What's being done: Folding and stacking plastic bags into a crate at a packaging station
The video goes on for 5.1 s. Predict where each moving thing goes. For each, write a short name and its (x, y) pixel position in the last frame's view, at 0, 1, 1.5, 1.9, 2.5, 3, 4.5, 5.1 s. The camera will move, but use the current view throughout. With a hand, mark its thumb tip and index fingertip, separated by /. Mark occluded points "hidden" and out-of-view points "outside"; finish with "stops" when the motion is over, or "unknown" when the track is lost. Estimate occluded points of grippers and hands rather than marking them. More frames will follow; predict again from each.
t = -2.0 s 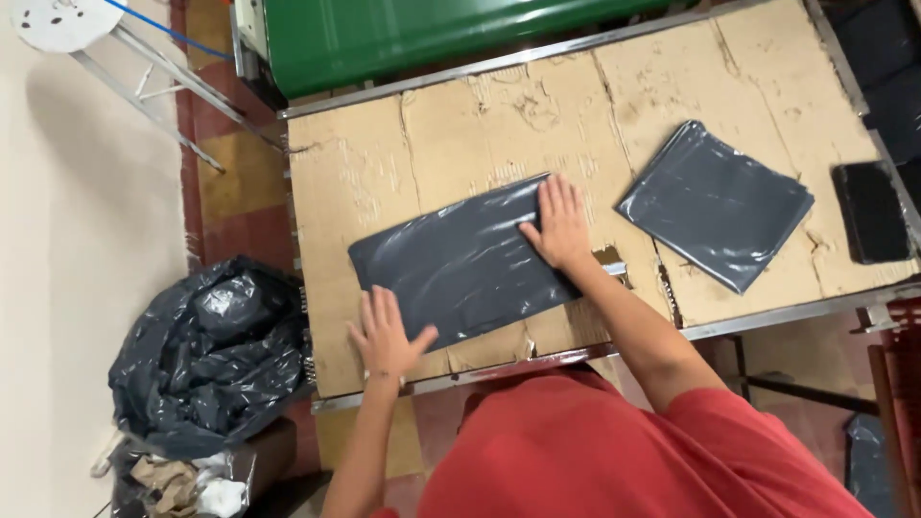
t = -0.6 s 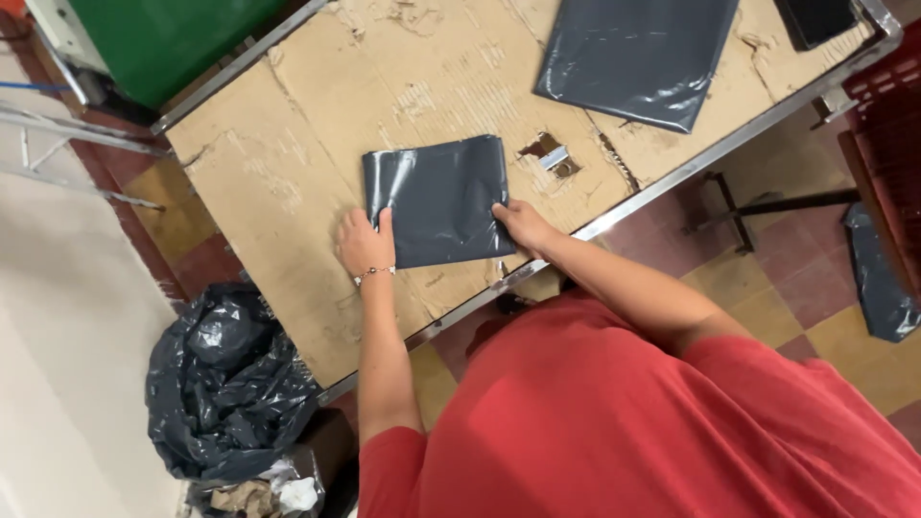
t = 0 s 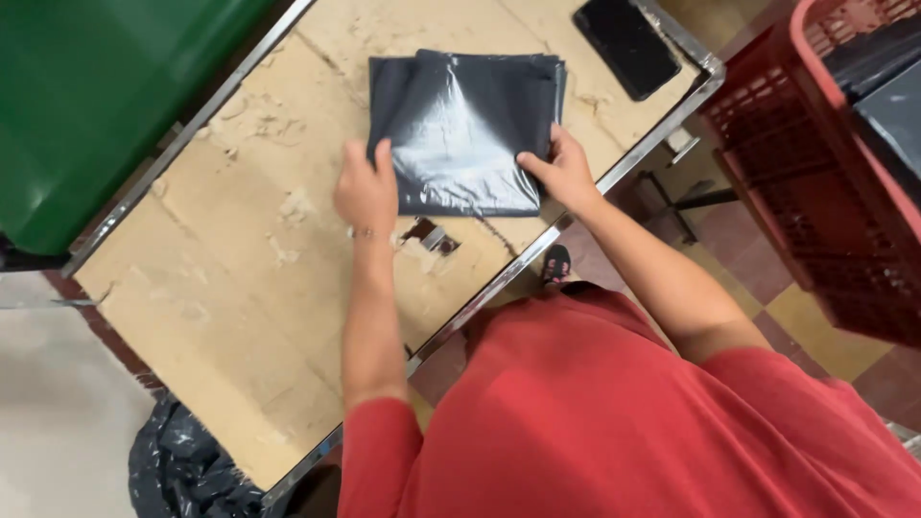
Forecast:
dark gray plastic bag bundle: (458, 137) (513, 107) outside outside outside hidden hidden hidden
dark gray plastic bag bundle: (486, 127) (522, 107) (908, 283) outside hidden hidden hidden hidden
dark gray plastic bag bundle: hidden hidden hidden hidden hidden (8, 95) (287, 329) (268, 369)
left hand: (388, 147)/(366, 154) (468, 104)/(443, 90) (917, 254)/outside outside (432, 223)/(432, 226) (157, 201)/(189, 180) (349, 405)/(344, 412) (304, 461)/(299, 459)
right hand: (514, 155)/(526, 140) (518, 173)/(529, 110) (892, 264)/(914, 244) outside (813, 199)/(835, 171) (363, 14)/(357, 28) (373, 258)/(363, 216) (373, 348)/(373, 349)

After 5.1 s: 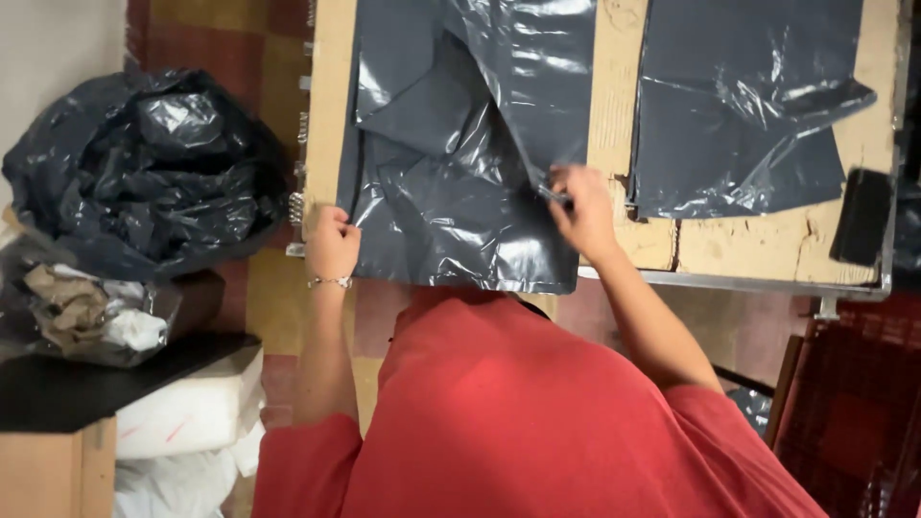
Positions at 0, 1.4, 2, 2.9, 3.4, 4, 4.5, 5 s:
dark gray plastic bag bundle: (468, 122) (494, 92) (474, 61) (488, 33) (495, 28) (488, 115) (505, 105) (502, 120)
left hand: (347, 227)/(342, 221) (372, 276)/(387, 251) outside (435, 48)/(403, 5) (501, 81)/(496, 54) (375, 84)/(364, 75) (490, 160)/(498, 127) (502, 132)/(498, 81)
right hand: (548, 200)/(556, 199) (590, 189)/(597, 163) (671, 92)/(677, 87) outside outside (587, 158)/(590, 156) (477, 201)/(491, 135) (469, 109)/(499, 60)

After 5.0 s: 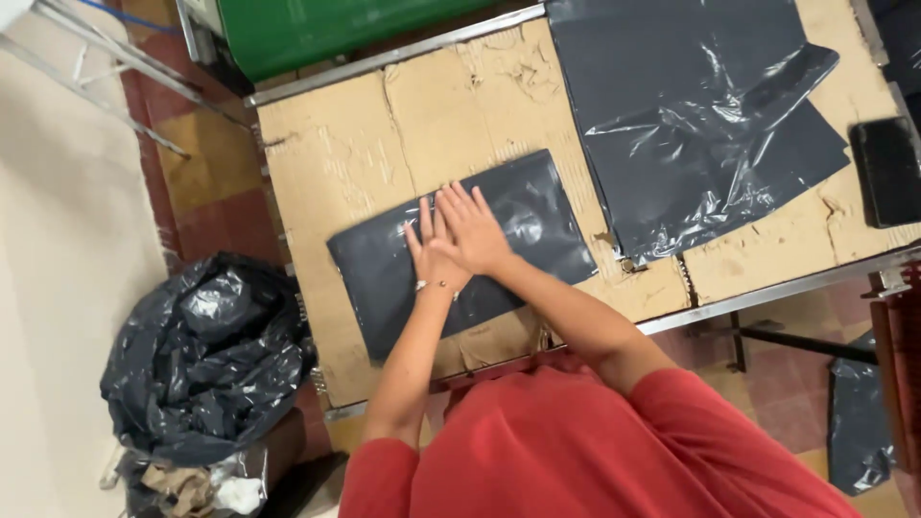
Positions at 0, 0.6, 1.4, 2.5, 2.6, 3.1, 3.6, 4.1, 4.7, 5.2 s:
dark gray plastic bag bundle: (460, 255) (464, 285) (447, 287) stops
dark gray plastic bag bundle: (691, 108) (691, 108) (691, 108) (744, 106) (766, 142) (878, 230) (667, 134) (681, 120) (701, 112) (680, 200)
left hand: (471, 246)/(449, 207) (468, 369)/(453, 363) (394, 280)/(368, 275) (618, 209)/(609, 186) (618, 267)/(635, 254) (702, 236)/(694, 241) (565, 101)/(548, 108) (702, 133)/(685, 89) (617, 113)/(631, 122) (561, 163)/(546, 151)
right hand: (431, 250)/(441, 194) (477, 370)/(460, 351) (629, 262)/(618, 257) (886, 143)/(893, 118) outside outside (771, 72)/(777, 69) (753, 39)/(796, 30) (786, 21)/outside (815, 212)/(816, 217)

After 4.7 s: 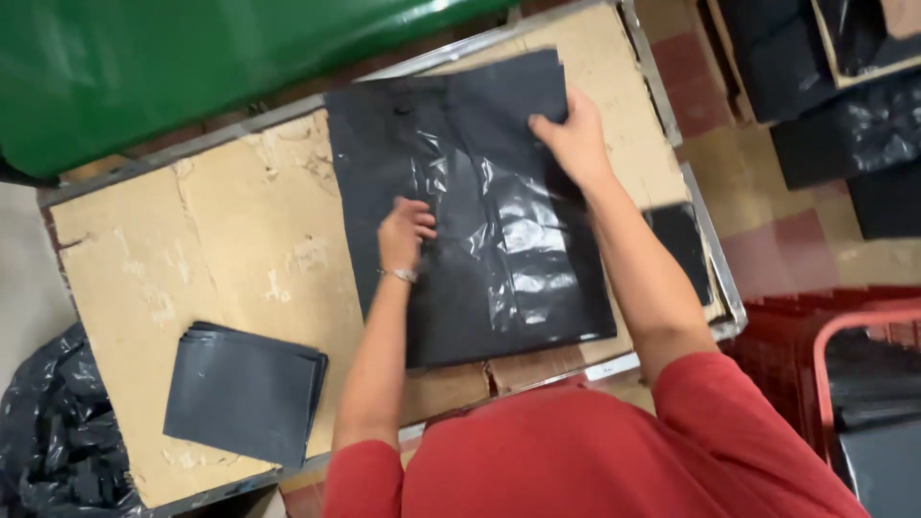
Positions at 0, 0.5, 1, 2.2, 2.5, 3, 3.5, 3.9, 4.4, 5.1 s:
dark gray plastic bag bundle: (246, 394) (246, 394) (246, 394) (246, 394) (246, 394) (246, 394) (246, 394) (243, 402) outside outside
dark gray plastic bag bundle: (468, 213) (476, 293) (466, 306) (549, 297) (544, 348) (193, 441) (163, 438) (200, 436) outside outside
left hand: (401, 206)/(427, 208) (381, 239)/(368, 226) (414, 378)/(412, 354) (507, 251)/(483, 242) (511, 349)/(495, 337) (170, 391)/(160, 402) (212, 392)/(162, 375) (215, 357)/(193, 346) outside outside
right hand: (533, 125)/(544, 100) (587, 306)/(585, 313) (581, 346)/(568, 319) (584, 339)/(564, 344) (577, 346)/(584, 333) (306, 398)/(309, 391) (279, 446)/(249, 425) (249, 485)/(239, 440) outside/(447, 499) outside

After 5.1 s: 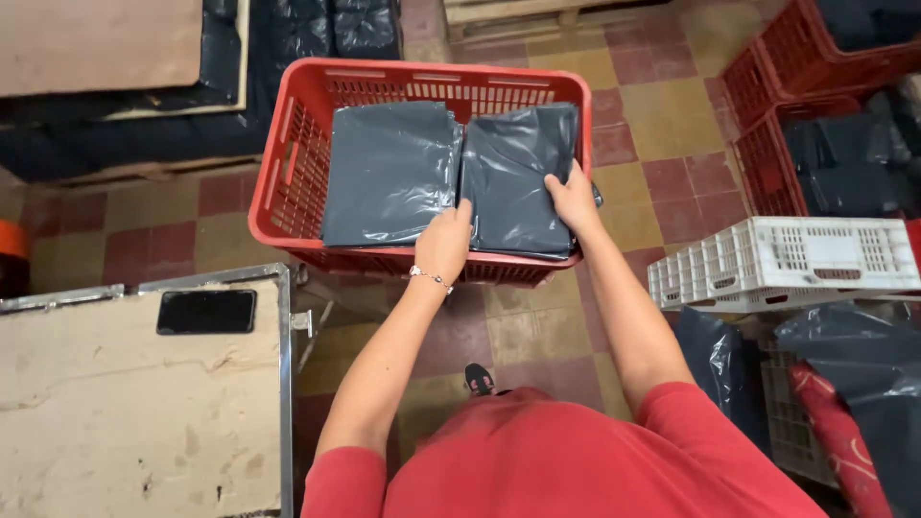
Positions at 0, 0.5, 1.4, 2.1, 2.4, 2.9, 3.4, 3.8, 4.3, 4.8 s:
dark gray plastic bag bundle: (518, 180) (481, 209) hidden hidden hidden hidden hidden hidden hidden hidden
left hand: (468, 231)/(464, 201) (222, 471)/(218, 466) outside outside outside outside outside outside outside outside
right hand: (548, 176)/(559, 156) (415, 259)/(419, 231) outside outside outside outside outside outside outside outside

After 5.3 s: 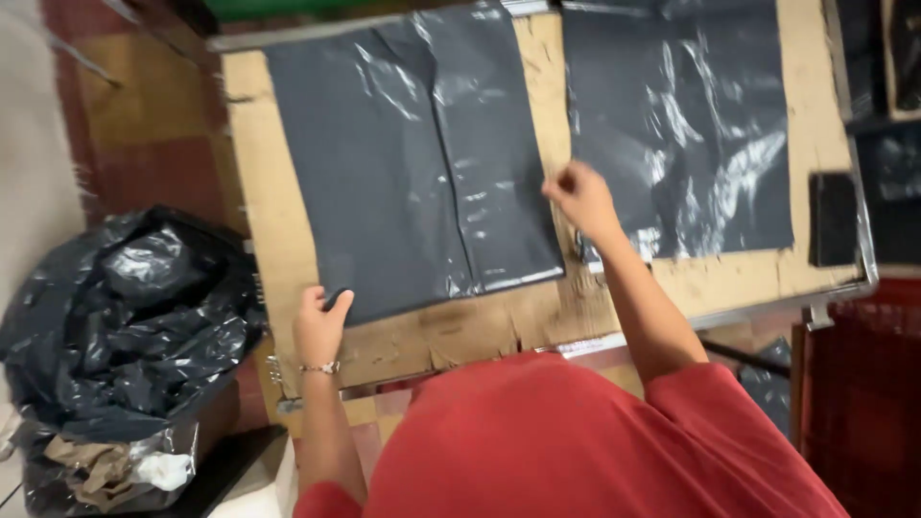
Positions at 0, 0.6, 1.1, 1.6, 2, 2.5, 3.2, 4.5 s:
dark gray plastic bag bundle: (414, 165) (419, 180) (419, 181) (419, 187) (425, 180) (439, 247) (448, 254) (442, 291)
dark gray plastic bag bundle: (679, 129) (679, 129) (679, 129) (679, 129) (679, 129) (679, 129) (679, 129) (709, 161)
left hand: (350, 294)/(325, 291) (347, 297)/(330, 296) (347, 307)/(333, 300) (477, 258)/(466, 215) (440, 185)/(440, 177) (268, 200)/(301, 185) (412, 256)/(370, 217) (452, 265)/(438, 248)
right hand: (542, 184)/(556, 180) (540, 273)/(563, 264) (565, 279)/(574, 278) (488, 88)/(490, 48) (477, 65)/(474, 27) (540, 245)/(534, 246) (461, 230)/(475, 178) (693, 240)/(702, 230)

